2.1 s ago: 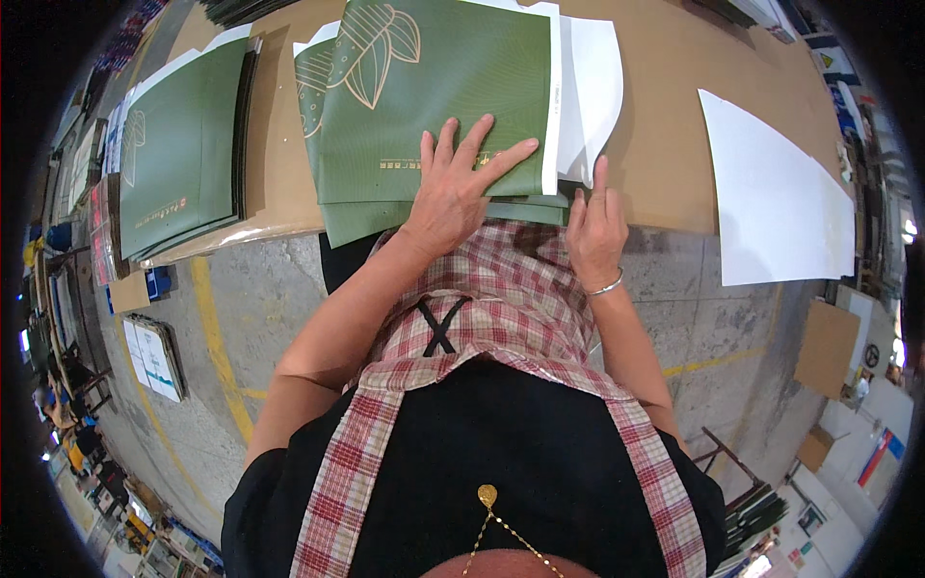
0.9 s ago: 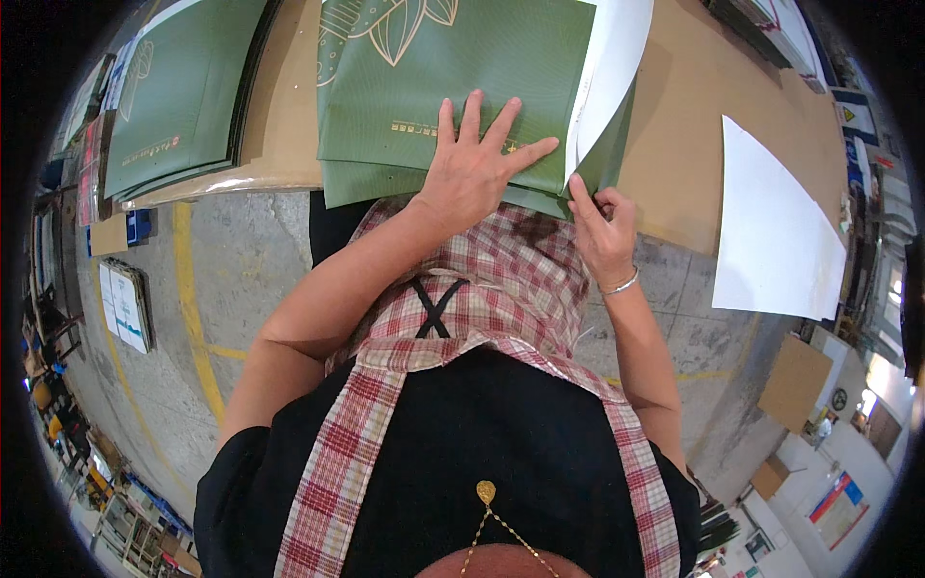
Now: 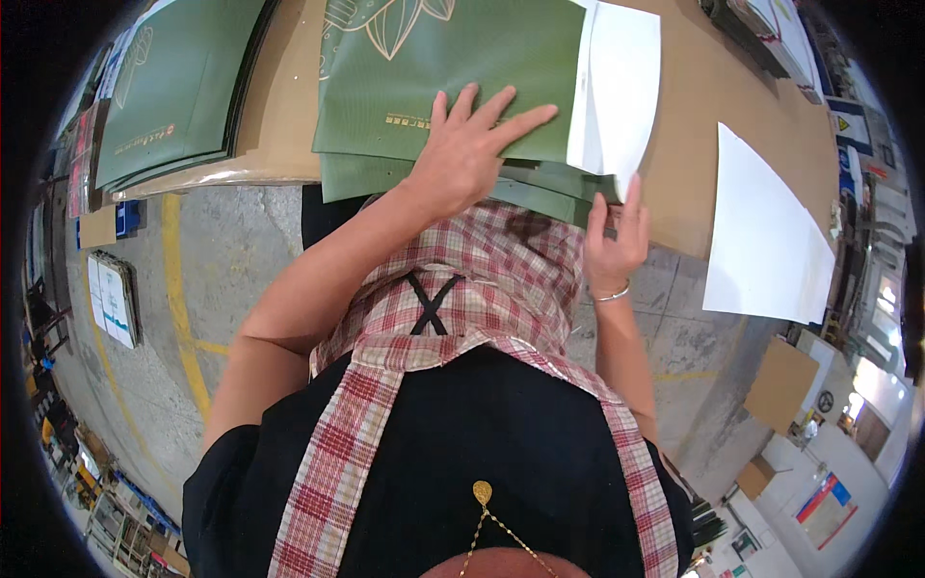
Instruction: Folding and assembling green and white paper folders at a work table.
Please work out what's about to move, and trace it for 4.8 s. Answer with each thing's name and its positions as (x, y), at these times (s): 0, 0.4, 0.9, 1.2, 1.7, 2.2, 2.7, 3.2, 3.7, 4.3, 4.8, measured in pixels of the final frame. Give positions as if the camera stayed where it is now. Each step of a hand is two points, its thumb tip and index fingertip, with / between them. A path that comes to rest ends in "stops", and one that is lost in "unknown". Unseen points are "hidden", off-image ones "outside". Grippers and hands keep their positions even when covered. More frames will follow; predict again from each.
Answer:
green and white paper folder: (465, 75) (475, 74) (469, 73) (455, 72) (455, 74) (452, 75) (449, 79) (445, 84) (437, 87) stops
left hand: (486, 147)/(551, 117) (469, 150)/(527, 103) (477, 151)/(545, 118) (479, 146)/(548, 124) (481, 146)/(547, 125) (485, 146)/(550, 125) (494, 150)/(542, 131) (482, 154)/(540, 138) (546, 176)/(524, 111) (544, 180)/(528, 112) (546, 185)/(526, 115)
right hand: (594, 199)/(619, 174) (621, 197)/(613, 198) (582, 200)/(607, 164) (569, 200)/(580, 163) (567, 193)/(573, 171) (567, 192)/(571, 170) (564, 189)/(564, 170) (562, 193)/(557, 170) (563, 190)/(555, 162) (557, 135)/(578, 86) (571, 85)/(589, 39)

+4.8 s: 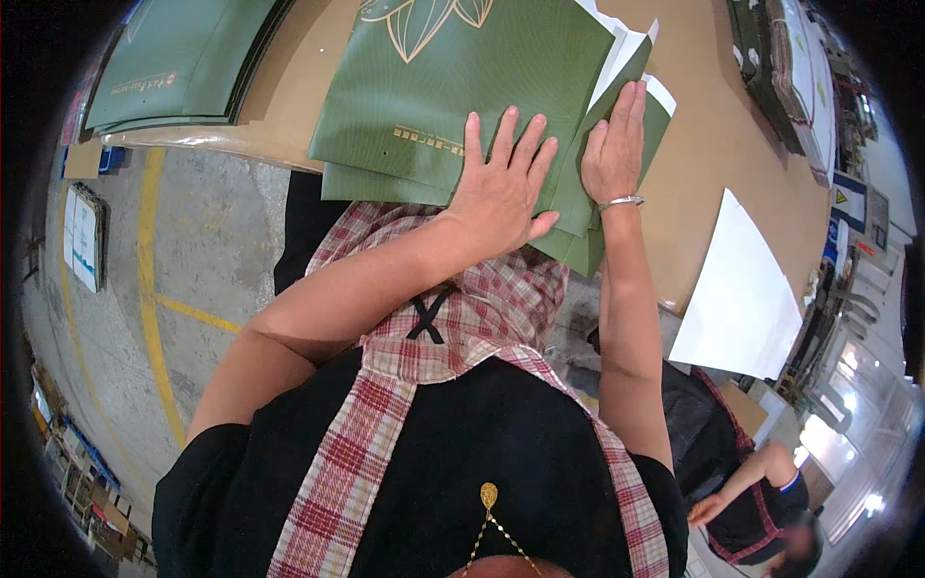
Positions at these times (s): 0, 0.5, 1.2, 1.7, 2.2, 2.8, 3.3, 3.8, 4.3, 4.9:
green and white paper folder: (465, 94) (476, 93) (486, 100) (482, 100) (477, 105) (524, 96) (547, 92) (545, 105) (533, 92) (530, 126)
stack of green folders: (370, 185) (370, 185) (370, 185) (370, 185) (370, 185) (370, 185) (523, 229) (426, 183) (523, 240) (504, 270)
left hand: (552, 216)/(551, 143) (569, 161)/(554, 108) unknown
right hand: (601, 123)/(633, 84) (597, 126)/(623, 87) (606, 84)/(631, 56) (600, 86)/(620, 57) (575, 60)/(610, 41) (638, 187)/(651, 185) (625, 179)/(623, 191) (580, 227)/(631, 205) (599, 201)/(635, 176) (578, 235)/(627, 224)

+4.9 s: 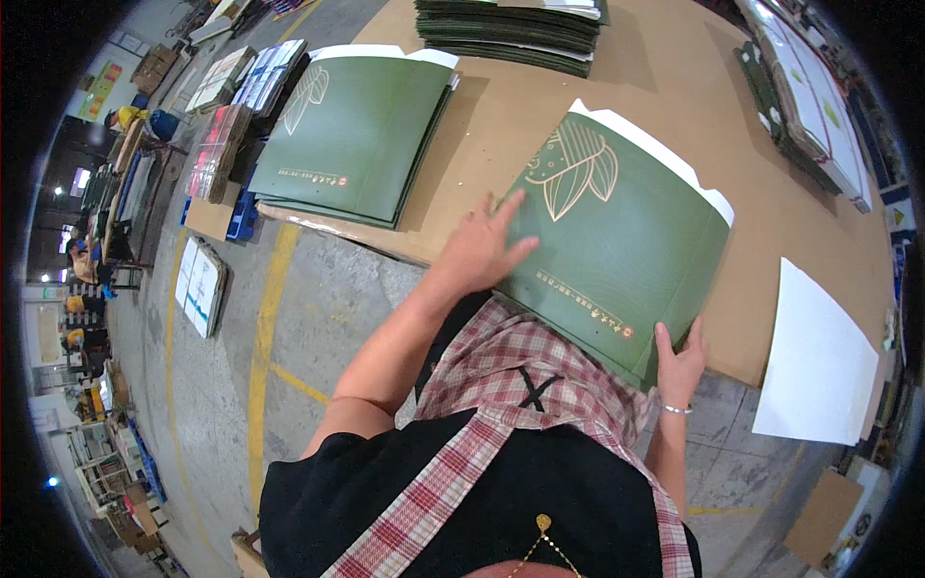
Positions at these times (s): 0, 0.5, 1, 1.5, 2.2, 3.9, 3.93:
green and white paper folder: (607, 238) (631, 207) (625, 232) (620, 219) (637, 211) hidden hidden
green and white paper folder: (815, 361) (815, 361) (815, 361) (815, 361) (815, 363) (636, 234) (635, 232)
stack of green folders: (593, 351) (601, 319) (570, 318) (564, 300) hidden hidden hidden
left hand: (527, 241)/(519, 189) (564, 264)/(552, 210) (562, 323)/(598, 278) (573, 300)/(592, 246) (562, 273)/(587, 241) (522, 295)/(538, 276) (519, 294)/(534, 276)
right hand: (657, 327)/(698, 311) (698, 286)/(722, 275) (674, 333)/(700, 314) (657, 335)/(688, 292) (753, 415)/(764, 404) (618, 336)/(622, 317) (629, 340)/(633, 322)

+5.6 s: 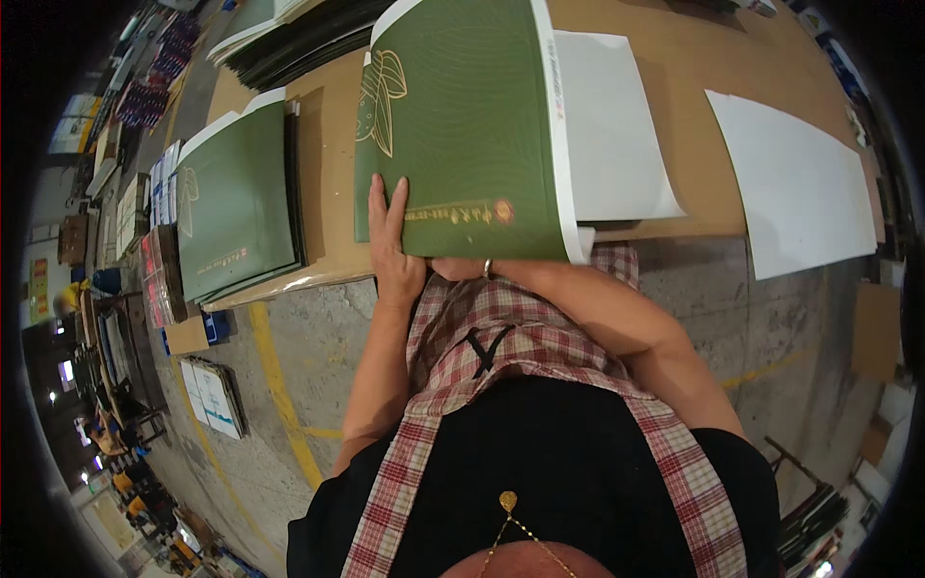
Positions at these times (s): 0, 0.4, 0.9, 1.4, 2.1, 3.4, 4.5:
green and white paper folder: (484, 130) (473, 123) (491, 138) (489, 137) (474, 142) (455, 157) (448, 166)
left hand: (424, 220)/(408, 177) (416, 229)/(413, 174) (419, 236)/(440, 180) (437, 234)/(455, 181) (493, 228)/(530, 181) (492, 210)/(541, 174) (494, 212)/(541, 177)
right hand: (425, 239)/(417, 214) (542, 211)/(527, 188) (626, 218)/(637, 184) (622, 221)/(617, 235) (599, 234)/(618, 186) (586, 218)/(579, 186) (577, 221)/(563, 200)

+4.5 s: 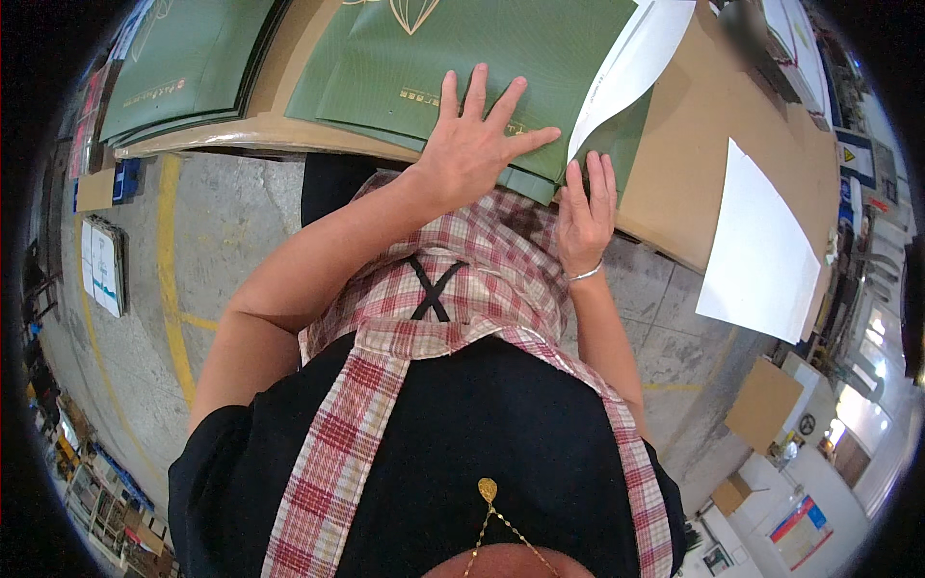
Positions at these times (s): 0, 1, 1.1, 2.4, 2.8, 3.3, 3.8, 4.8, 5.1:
green and white paper folder: (470, 72) (462, 76) (463, 77) (461, 68) (471, 84) (478, 90) (477, 93) (492, 45) (528, 54)
stack of green folders: hidden hidden hidden hidden hidden hidden hidden (493, 67) (526, 72)
left hand: (490, 139)/(559, 130) (550, 174)/(534, 105) (549, 173)/(536, 103) (566, 156)/(546, 98) unknown
right hand: (565, 187)/(569, 162) (565, 187)/(569, 153) (567, 181)/(575, 144) (588, 95)/(610, 56) (594, 77)/(615, 42) (592, 65)/(610, 33) (588, 32)/(608, 12) (639, 104)/(634, 126) (639, 95)/(643, 96)

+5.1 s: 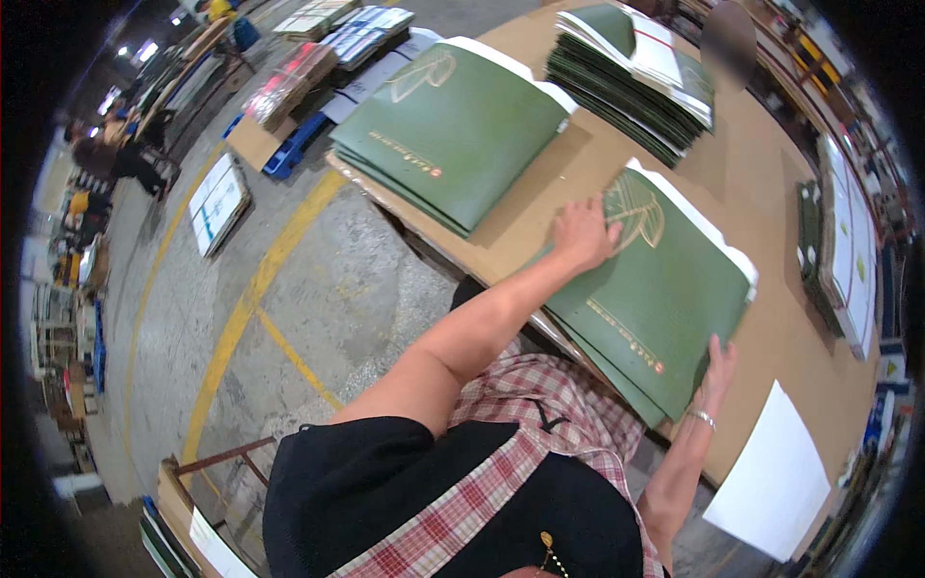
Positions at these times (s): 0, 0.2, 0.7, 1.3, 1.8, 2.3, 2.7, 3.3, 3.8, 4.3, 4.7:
green and white paper folder: (658, 289) (702, 259) (680, 254) (448, 141) (447, 125) (497, 122) (449, 117) (426, 118) (479, 124) stops
stack of green folders: (650, 301) (700, 267) (704, 243) (434, 147) (471, 135) (573, 169) (493, 148) (505, 159) stops
green and white paper folder: (770, 477) (770, 477) (770, 477) (770, 477) (770, 477) (771, 470) (779, 462) (693, 359) (672, 334) (673, 321) (687, 329)
left hand: (618, 226)/(588, 192) (646, 220)/(628, 188) (605, 211)/(593, 174) (393, 161)/(378, 154) (375, 141)/(328, 137) (518, 175)/(516, 135) (469, 128)/(451, 94) (414, 126)/(410, 92) (594, 378)/(627, 351) (599, 326)/(602, 313) (554, 222)/(522, 187)
right hand: (717, 334)/(720, 333) (754, 354)/(766, 350) (733, 357)/(749, 346) (539, 164)/(514, 137) (736, 398)/(769, 387) (712, 491)/(722, 481) (744, 478)/(747, 468) (558, 390)/(617, 322) (634, 405)/(639, 380) (654, 388)/(661, 374) (620, 386)/(634, 353)

